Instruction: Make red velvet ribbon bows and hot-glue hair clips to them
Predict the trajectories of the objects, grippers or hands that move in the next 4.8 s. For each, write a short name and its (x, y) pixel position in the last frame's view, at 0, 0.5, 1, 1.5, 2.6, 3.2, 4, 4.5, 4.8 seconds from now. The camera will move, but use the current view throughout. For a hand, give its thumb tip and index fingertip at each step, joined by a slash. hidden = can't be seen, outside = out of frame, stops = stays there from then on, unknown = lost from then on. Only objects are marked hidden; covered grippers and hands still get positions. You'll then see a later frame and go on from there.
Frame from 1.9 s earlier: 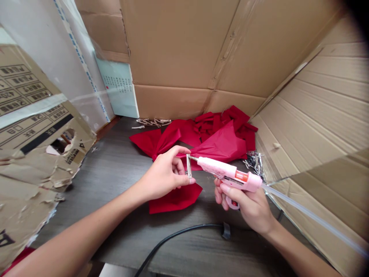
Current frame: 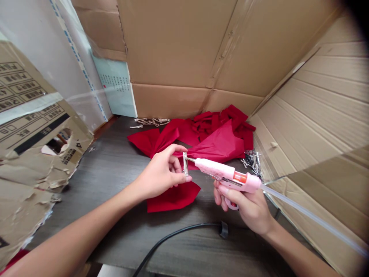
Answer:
pink hot glue gun: (231, 176) (232, 176) (232, 177) (232, 178) (232, 179) (232, 180) (233, 182) stops
metal hair clip: (186, 164) (186, 164) (185, 163) (185, 163) (184, 161) (183, 161) (182, 159) stops
left hand: (194, 179)/(189, 154) (194, 179)/(189, 154) (194, 178)/(187, 154) (194, 178)/(188, 154) (193, 176)/(187, 152) (192, 176)/(185, 152) (191, 174)/(185, 151) stops
right hand: (218, 185)/(219, 204) (216, 185)/(218, 203) (217, 187)/(218, 201) (218, 186)/(219, 201) (219, 189)/(218, 201) (218, 190)/(219, 204) (218, 191)/(221, 206) stops

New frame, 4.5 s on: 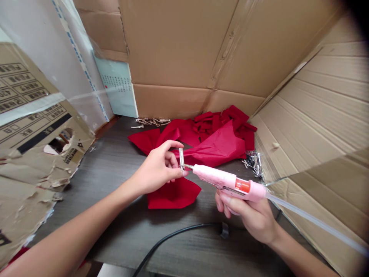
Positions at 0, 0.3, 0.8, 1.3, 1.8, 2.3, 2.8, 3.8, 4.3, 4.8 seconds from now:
pink hot glue gun: (233, 184) (232, 184) (232, 184) (243, 172) (263, 154) (236, 183) (235, 178) (239, 182) stops
metal hair clip: (182, 158) (181, 158) (181, 158) (184, 158) (192, 163) (185, 153) (185, 155) (186, 163) (181, 163) (173, 160)
red velvet ribbon bow: (167, 153) (167, 153) (167, 153) (167, 153) (167, 153) (167, 153) (167, 153) (167, 153) (155, 160) (159, 162)
left hand: (190, 173)/(184, 150) (191, 173)/(184, 150) (191, 172)/(183, 150) (191, 173)/(187, 145) (185, 172)/(198, 147) (193, 171)/(188, 139) (192, 173)/(189, 141) (195, 184)/(192, 149) (147, 161)/(145, 165) (162, 160)/(154, 166)
right hand: (219, 193)/(221, 208) (219, 194)/(222, 209) (219, 195)/(223, 209) (232, 179)/(229, 170) (244, 168)/(260, 156) (233, 183)/(243, 196) (234, 178)/(240, 182) (185, 167)/(185, 167) (181, 166)/(185, 170) (173, 163)/(176, 166)

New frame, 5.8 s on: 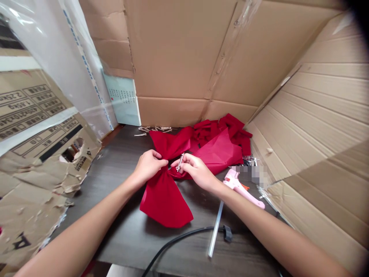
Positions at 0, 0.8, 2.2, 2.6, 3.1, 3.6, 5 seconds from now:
metal hair clip: (180, 162) (183, 160) (190, 159) (188, 161) (189, 162) (184, 165) (181, 168)
red velvet ribbon bow: (167, 165) (172, 163) (175, 166) (176, 166) (177, 167) (180, 169) (179, 169)
left hand: (167, 163)/(162, 159) (176, 161)/(171, 160) (177, 164)/(178, 162) (179, 165)/(179, 161) (180, 166)/(180, 161) (183, 169)/(182, 163) (181, 169)/(181, 164)
right hand: (180, 165)/(182, 166) (183, 163)/(179, 165) (189, 163)/(191, 165) (188, 165)/(189, 166) (189, 168)/(191, 168) (186, 172)/(187, 172) (185, 180)/(176, 157)

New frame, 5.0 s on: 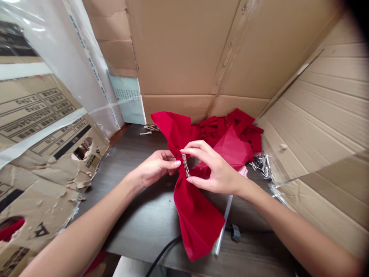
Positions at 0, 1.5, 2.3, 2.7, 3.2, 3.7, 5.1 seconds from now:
left hand: (186, 166)/(186, 161) (185, 169)/(186, 165) (186, 168)/(183, 162) (186, 171)/(183, 163) (189, 166)/(183, 169) (189, 168)/(181, 168) (185, 159)/(181, 163)
right hand: (189, 177)/(180, 154) (185, 182)/(176, 158) (182, 172)/(185, 171) (180, 175)/(181, 179) (182, 172)/(182, 176) (182, 174)/(183, 177) (182, 179)/(176, 177)

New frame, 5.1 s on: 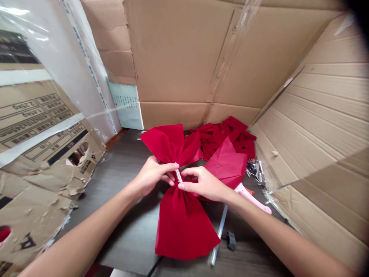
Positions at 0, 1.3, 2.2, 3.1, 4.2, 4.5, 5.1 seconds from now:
left hand: (181, 165)/(178, 169) (186, 173)/(179, 176) (186, 174)/(180, 177) (186, 173)/(176, 177) (183, 162)/(176, 173) (184, 163)/(175, 173) (183, 163)/(176, 176)
right hand: (178, 186)/(173, 183) (176, 182)/(170, 185) (176, 183)/(178, 191) (174, 182)/(172, 187) (171, 185)/(169, 186) (171, 189)/(167, 187) (172, 188)/(169, 189)

